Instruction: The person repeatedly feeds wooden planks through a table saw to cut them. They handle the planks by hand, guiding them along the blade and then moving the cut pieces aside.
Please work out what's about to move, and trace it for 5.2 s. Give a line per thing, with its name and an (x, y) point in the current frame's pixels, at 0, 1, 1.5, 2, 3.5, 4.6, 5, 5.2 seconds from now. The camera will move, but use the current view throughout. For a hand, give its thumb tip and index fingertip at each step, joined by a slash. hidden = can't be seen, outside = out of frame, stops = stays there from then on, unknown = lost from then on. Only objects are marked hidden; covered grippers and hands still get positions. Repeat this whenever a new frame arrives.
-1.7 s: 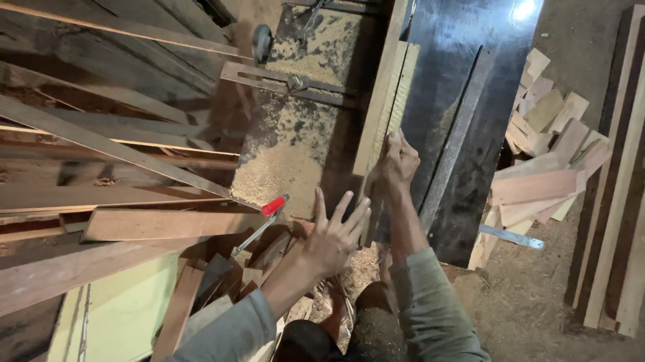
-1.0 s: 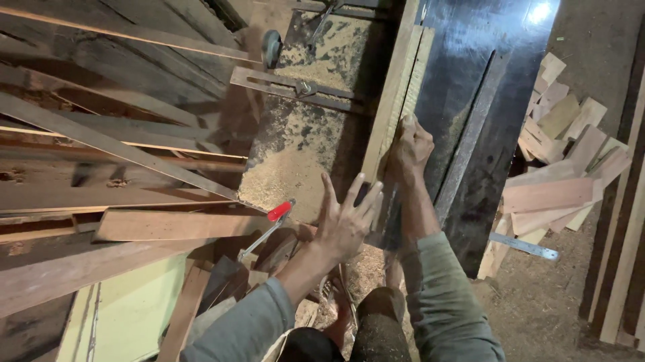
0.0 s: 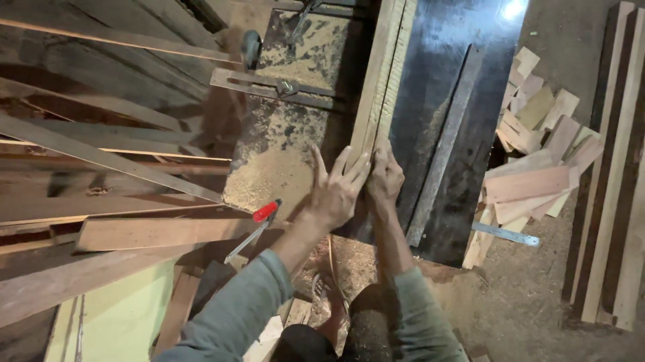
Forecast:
wide wooden plank: (396, 75) (393, 74) (398, 73) (403, 61) (403, 62) (405, 54) (407, 48) (410, 38)
long grey push stick: (446, 144) (446, 144) (451, 139) (368, 237) (346, 241) (363, 222) (365, 212) (375, 197)
left hand: (347, 195)/(368, 165) (355, 176)/(367, 150) (393, 224)/(393, 220) (321, 293)/(320, 287) (317, 323)/(320, 284) (349, 289)/(343, 253) (353, 281)/(355, 237) (357, 271)/(349, 235)
right hand: (379, 148)/(380, 143) (385, 134)/(388, 119) (390, 124)/(393, 115) (390, 123)/(396, 117) (394, 115)/(398, 111) (403, 93)/(405, 117) (405, 88)/(411, 105) (405, 82)/(411, 103)

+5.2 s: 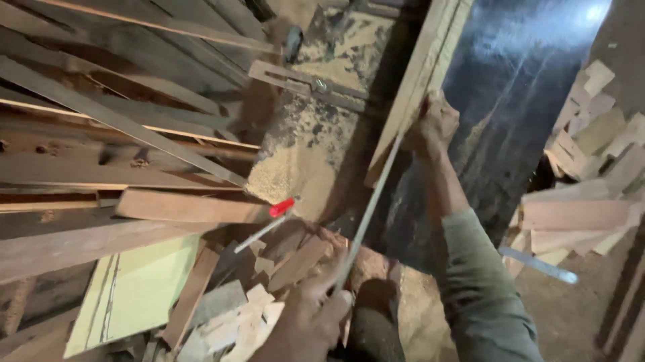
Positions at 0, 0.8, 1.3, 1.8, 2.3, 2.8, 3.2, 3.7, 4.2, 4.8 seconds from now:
wide wooden plank: (447, 50) (455, 32) (464, 10) outside outside outside outside outside (539, 48) outside
long grey push stick: (365, 221) (379, 187) (388, 164) (396, 153) (414, 114) (416, 72) (422, 47) (385, 43) (405, 69) (546, 143)
thin pale wood offcut: hidden hidden hidden hidden hidden hidden hidden outside (562, 49) (595, 166)
left hand: (345, 288)/(348, 248) (360, 255)/(365, 216) (367, 234)/(368, 208) (375, 216)/(370, 190) (410, 144)/(400, 128) (416, 92)/(420, 68) (418, 58)/(429, 36) (375, 88)/(372, 63) (382, 189)/(380, 155) (509, 216)/(499, 179)
right hand: (436, 96)/(440, 119) (445, 74)/(444, 96) (451, 61)/(446, 84) (453, 50)/(449, 53) (465, 23)/(452, 47) outside outside outside (567, 106)/(552, 93) outside

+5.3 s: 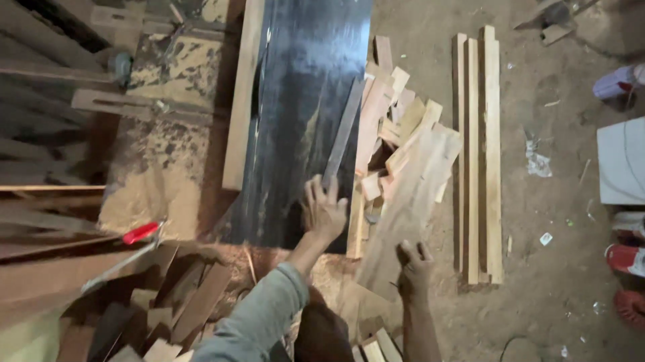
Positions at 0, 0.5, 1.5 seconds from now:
wide wooden plank: (411, 206) (280, 231) (248, 196)
long grey push stick: (343, 136) (333, 165) (333, 165)
left hand: (345, 202)/(334, 180) (262, 258)/(255, 242) (236, 286)/(231, 293)
right hand: (402, 240)/(410, 244) (268, 263)/(278, 254) (246, 216)/(249, 211)

